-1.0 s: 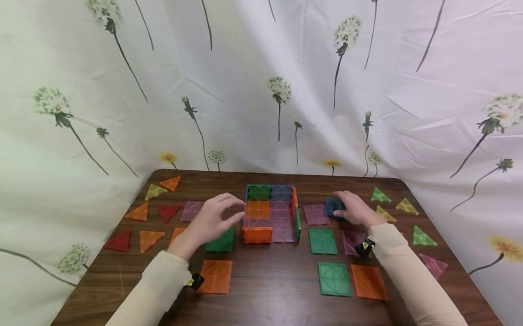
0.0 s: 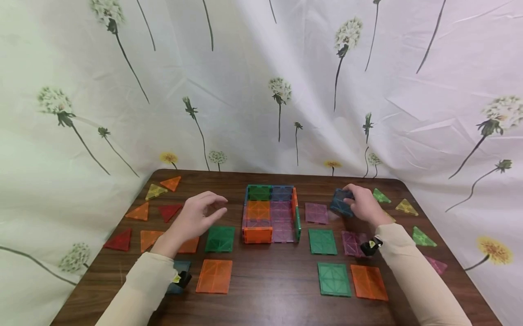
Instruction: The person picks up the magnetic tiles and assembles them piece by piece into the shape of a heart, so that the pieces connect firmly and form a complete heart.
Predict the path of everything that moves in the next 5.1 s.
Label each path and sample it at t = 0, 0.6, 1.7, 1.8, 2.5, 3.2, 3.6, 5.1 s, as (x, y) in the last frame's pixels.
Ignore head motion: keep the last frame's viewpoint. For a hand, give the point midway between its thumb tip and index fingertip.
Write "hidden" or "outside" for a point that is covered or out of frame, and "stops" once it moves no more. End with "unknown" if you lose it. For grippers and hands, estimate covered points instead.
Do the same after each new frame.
blue square tile: (341, 203) (333, 196) (289, 235) stops
purple square tile: (195, 211) (198, 211) (200, 209) (200, 208) (208, 205) (235, 190) (245, 191) (262, 193)
left hand: (217, 207) (192, 210) (193, 205) (194, 204) (201, 202) (226, 183) (237, 177) (256, 192)
right hand: (332, 195) (324, 190) (276, 229) (275, 231) (274, 233) (273, 233) (273, 234) (304, 216)

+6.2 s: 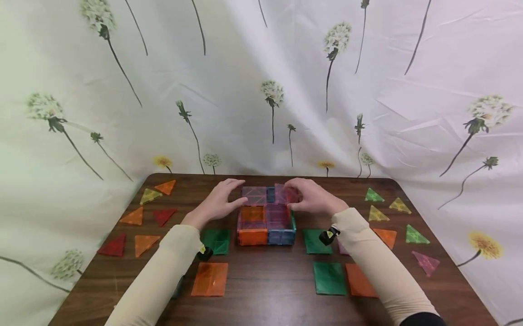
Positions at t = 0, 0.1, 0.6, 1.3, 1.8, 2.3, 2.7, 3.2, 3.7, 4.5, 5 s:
green square tile: (217, 242) (217, 242) (216, 242) (217, 242) (217, 237) (226, 213) (250, 209) (257, 209) stops
green square tile: (316, 242) (316, 242) (316, 242) (316, 242) (316, 242) (316, 242) (316, 242) (317, 242) (316, 241) (319, 217) (289, 209)
left hand: (236, 191) (230, 194) (213, 233) (209, 247) (209, 240) (217, 219) (241, 214) (248, 214) (248, 214) (238, 218) (238, 217)
right hand: (274, 197) (271, 199) (266, 200) (267, 199) (267, 194) (271, 189) (289, 195) (297, 228) (301, 242) (304, 221) (275, 213)

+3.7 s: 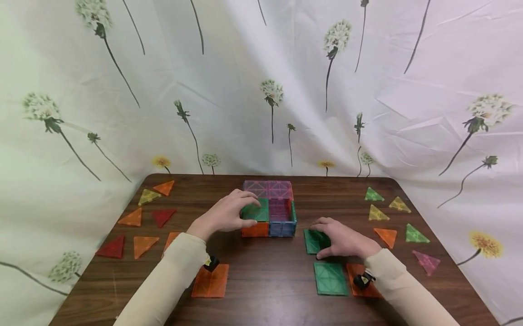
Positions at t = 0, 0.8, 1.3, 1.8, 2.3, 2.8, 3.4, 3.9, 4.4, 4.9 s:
multicolored magnetic tile box: (269, 209) (269, 209) (269, 209) (269, 209) (268, 208) (268, 194) (268, 186) stops
blue square tile: (283, 229) (283, 229) (283, 229) (283, 229) (282, 229) (281, 213) (280, 203) stops
purple square tile: (257, 188) (257, 188) (257, 188) (257, 188) (255, 189) (257, 177) (256, 168) stops
purple square tile: (280, 189) (280, 189) (280, 189) (280, 189) (279, 188) (279, 176) (279, 169) stops
green square tile: (257, 210) (256, 209) (256, 209) (256, 209) (255, 209) (256, 193) (256, 185) stops
green square tile: (316, 241) (319, 217) (289, 209) (280, 210) (280, 209) (280, 193) (280, 185) stops
left hand: (248, 215) (238, 218) (237, 218) (238, 217) (236, 216) (238, 201) (232, 194) (191, 208) (156, 215) (156, 214)
right hand: (301, 242) (304, 221) (275, 213) (265, 213) (275, 215) (274, 199) (280, 188) (331, 206) (359, 235) (366, 237)

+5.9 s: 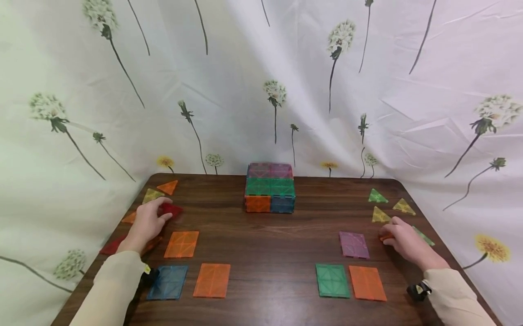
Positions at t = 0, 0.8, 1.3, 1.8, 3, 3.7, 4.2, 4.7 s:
red triangle tile: (170, 210) (210, 211) (238, 217) (259, 222) (267, 227) stops
orange triangle tile: (386, 236) (329, 223) (298, 229) (286, 229) (278, 231) stops
orange triangle tile: (154, 243) (154, 243) (154, 243) (154, 243) (154, 243) (150, 241) (151, 241) (145, 228)
left hand: (163, 208) (200, 209) (233, 216) (256, 222) (251, 220) (150, 238) (145, 241) (147, 230)
right hand: (370, 238) (325, 221) (291, 228) (277, 229) (273, 235) stops

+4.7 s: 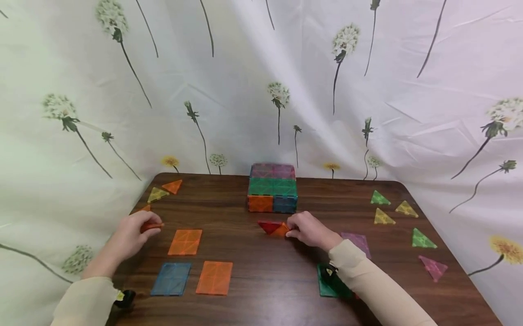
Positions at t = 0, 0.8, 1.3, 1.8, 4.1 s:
red triangle tile: (270, 226) (269, 227) (270, 226) (270, 227) (312, 188)
orange triangle tile: (281, 231) (280, 232) (281, 231) (281, 231) (315, 198)
orange triangle tile: (152, 225) (225, 230) (251, 231) (258, 231) (309, 184)
red triangle tile: (123, 243) (123, 243) (123, 243) (123, 243) (135, 240)
left hand: (153, 228) (216, 225) (241, 227) (246, 226) (126, 242)
right hand: (277, 235) (276, 236) (277, 235) (277, 235) (305, 206)

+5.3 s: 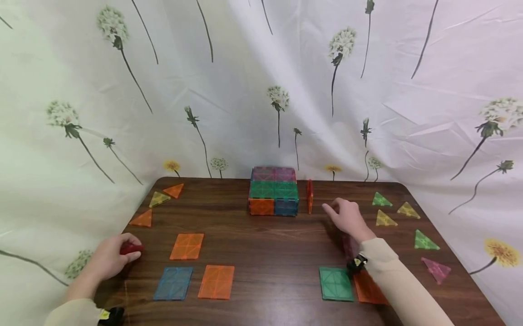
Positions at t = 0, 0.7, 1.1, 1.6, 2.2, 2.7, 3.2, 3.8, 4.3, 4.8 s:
red triangle tile: (132, 248) (198, 232) (238, 237) (263, 239) (270, 237) stops
yellow triangle tile: (385, 219) (381, 217) (379, 217) (367, 216) (298, 223) (279, 234) stops
left hand: (132, 247) (189, 227) (229, 232) (252, 234) (260, 233) stops
right hand: (317, 207) (367, 217) (365, 217) (352, 214) (289, 223) (272, 234) (272, 234) (335, 226) (407, 254) (413, 263)

